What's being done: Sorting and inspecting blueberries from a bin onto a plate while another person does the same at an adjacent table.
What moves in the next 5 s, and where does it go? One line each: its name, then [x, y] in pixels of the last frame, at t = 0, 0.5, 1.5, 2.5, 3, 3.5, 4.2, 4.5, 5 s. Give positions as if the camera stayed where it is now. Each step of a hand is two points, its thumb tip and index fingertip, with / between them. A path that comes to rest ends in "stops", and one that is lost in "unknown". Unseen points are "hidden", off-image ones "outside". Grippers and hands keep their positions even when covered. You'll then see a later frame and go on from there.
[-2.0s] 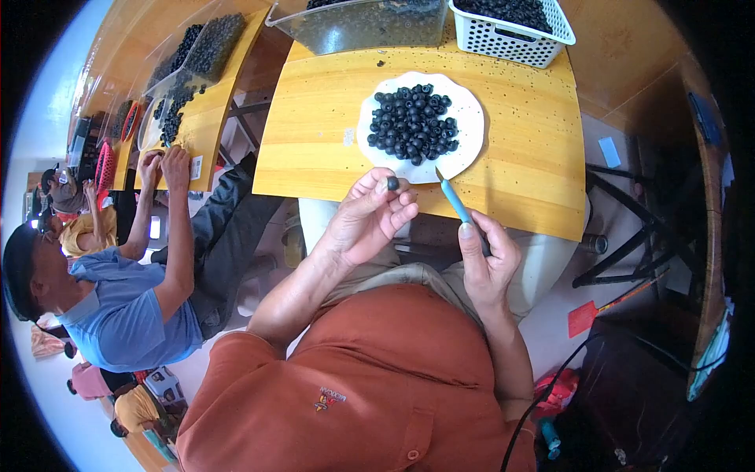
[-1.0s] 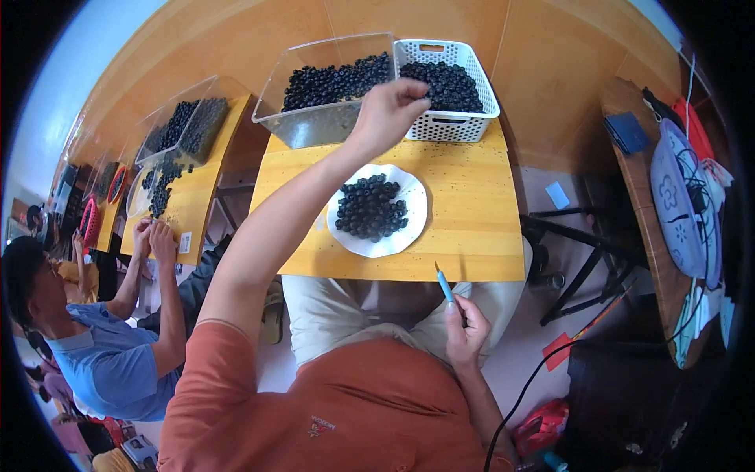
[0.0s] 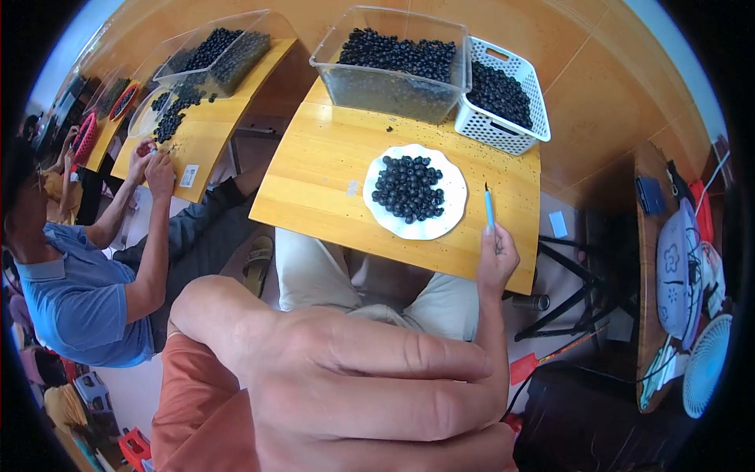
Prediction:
blue-handled craft knife: [490, 212] [497, 213] [497, 216] [493, 217] [493, 218] [493, 220] [412, 239] stops
small dark berry-like piece: hidden hidden hidden hidden [371, 211] [370, 198] [386, 208] stops
left hand: [497, 457]/[508, 447] [404, 441]/[427, 424] [375, 208]/[380, 189] [367, 207]/[375, 199] [366, 217]/[374, 208] [366, 202]/[369, 194] [374, 208]/[381, 199] [374, 212]/[382, 201] [378, 215]/[386, 205]
right hand: [488, 228]/[491, 223] [495, 230]/[495, 226] [494, 231]/[496, 228] [491, 233]/[494, 227] [490, 234]/[492, 229] [490, 238]/[491, 230] [415, 253]/[422, 239] [415, 254]/[422, 242] [418, 257]/[425, 245]

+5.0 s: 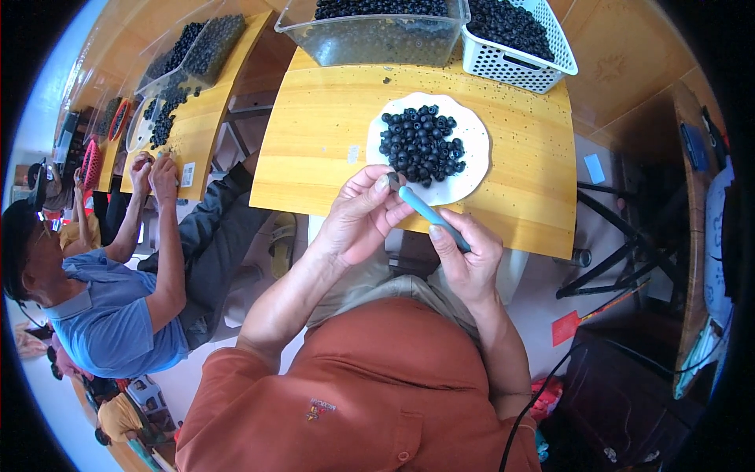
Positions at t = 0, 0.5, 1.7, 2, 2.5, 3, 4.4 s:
blue-handled craft knife: [428, 212] [431, 213] [508, 188] stops
small dark berry-like piece: [393, 181] [393, 184] [393, 181] [419, 171] hidden hidden hidden
left hand: [378, 186]/[387, 172] [381, 190]/[388, 175] [380, 186]/[391, 174] [407, 168]/[415, 157] [494, 19]/[488, 13] [403, 115]/[402, 109] [375, 140]/[378, 127]
right hand: [433, 229]/[441, 213] [437, 228]/[445, 210] [509, 210]/[508, 202] [510, 212]/[509, 204] stops

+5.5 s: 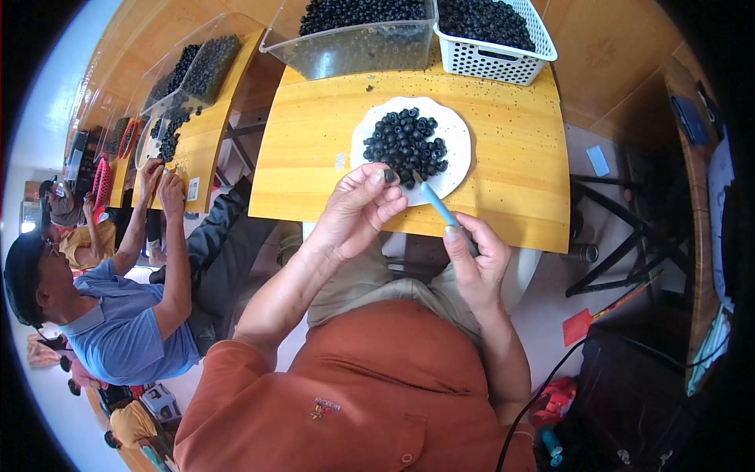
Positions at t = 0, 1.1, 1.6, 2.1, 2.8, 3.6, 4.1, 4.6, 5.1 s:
blue-handled craft knife: [442, 210] [444, 210] [473, 200] [491, 189] [497, 191] stops
small dark berry-like piece: [388, 176] [390, 197] [388, 192] [405, 193] hidden hidden hidden hidden hidden
left hand: [374, 176]/[383, 170] [377, 197]/[389, 192] [375, 191]/[388, 185] [394, 195]/[399, 185] [466, 56]/[462, 45] [378, 181]/[385, 165] [382, 185]/[387, 169] [389, 186]/[393, 171] [397, 187]/[396, 180]
right hand: [450, 228]/[454, 217] [453, 231]/[458, 215] [476, 223]/[481, 210] [495, 208]/[499, 200] [500, 212]/[503, 203] stops

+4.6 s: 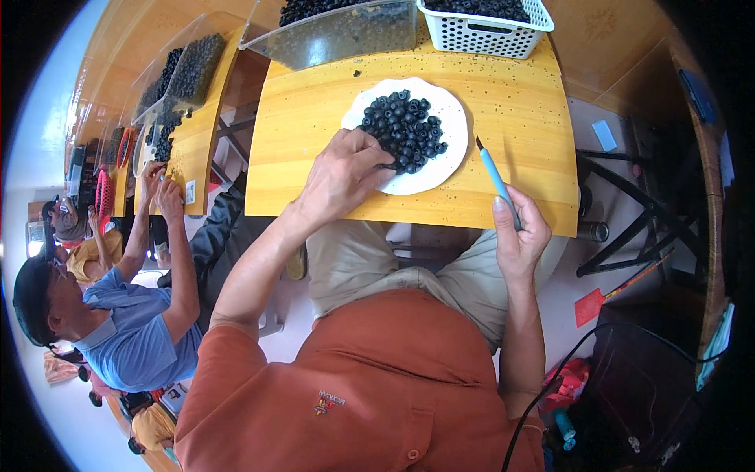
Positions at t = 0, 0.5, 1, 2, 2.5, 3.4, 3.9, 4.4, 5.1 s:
blue-handled craft knife: [497, 178] [496, 178] [497, 179] [422, 208] [424, 212] [445, 202] [470, 141] [510, 140] [514, 139]
small dark berry-like piece: hidden [390, 171] [382, 164] [383, 173] [384, 180] [371, 180] [370, 182] [368, 191] [389, 221]
left hand: [384, 175]/[386, 158] [390, 176]/[389, 169] [374, 166]/[377, 152] [368, 179]/[378, 166] [369, 187]/[378, 172] [359, 186]/[368, 176] [354, 185]/[366, 172] [355, 195]/[363, 182] [376, 223]/[385, 214]
right hand: [499, 199]/[503, 187] [497, 200]/[502, 187] [498, 199]/[502, 187] [430, 227]/[438, 210] [433, 227]/[440, 209] [451, 221]/[457, 205] [476, 186]/[489, 149] [508, 157]/[512, 153] [512, 158]/[516, 152]

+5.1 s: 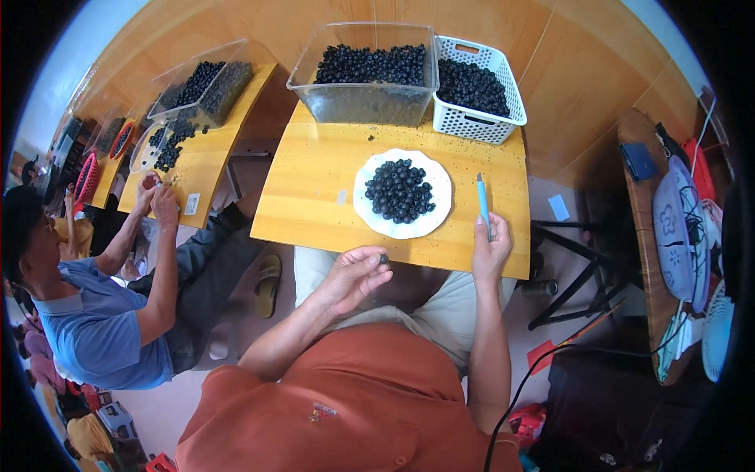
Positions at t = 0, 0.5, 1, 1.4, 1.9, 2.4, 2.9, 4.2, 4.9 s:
left hand: [373, 259]/[380, 252] [362, 260]/[370, 251] [367, 275]/[374, 268] [363, 276]/[369, 272] [356, 276]/[355, 273] [373, 281]/[378, 275] [435, 202]/[439, 193] [480, 96]/[482, 84] [374, 182]/[378, 172]

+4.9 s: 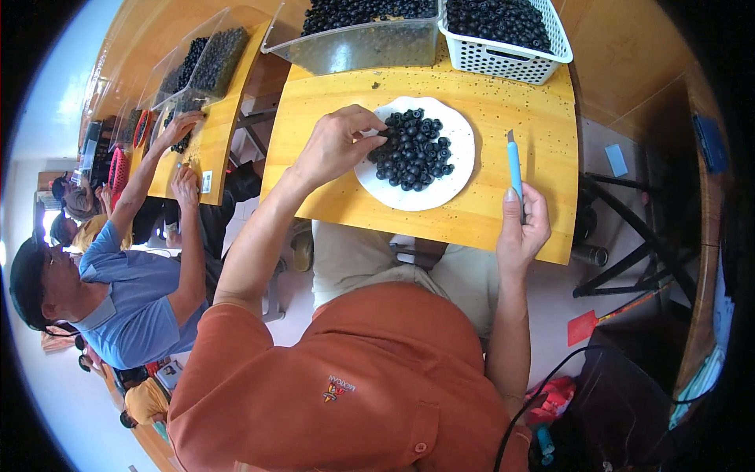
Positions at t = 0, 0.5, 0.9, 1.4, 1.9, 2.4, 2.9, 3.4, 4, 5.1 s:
blue-handled craft knife: [516, 172] [520, 169] [521, 168] [521, 168] [519, 168] [518, 168] [518, 169] [518, 170] [514, 171] [424, 226]
small dark berry-like piece: hidden hidden hidden [385, 173] [379, 180] [383, 182] [374, 184] [372, 187] [372, 182] [369, 195]
left hand: [378, 140]/[382, 128] [367, 160]/[372, 147] [377, 187]/[378, 168] [383, 180]/[382, 168] [379, 190]/[379, 176] [382, 190]/[383, 177] [368, 186]/[375, 176] [358, 186]/[372, 180] [362, 186]/[374, 178] [359, 197]/[368, 188]
right hand: [512, 192]/[515, 187] [516, 193]/[517, 188] [517, 193]/[519, 186] [516, 194]/[518, 187] [516, 194]/[518, 187] [515, 194]/[518, 187] [515, 194]/[517, 187] [515, 194]/[516, 186] [512, 194]/[514, 186] [430, 241]/[439, 230]

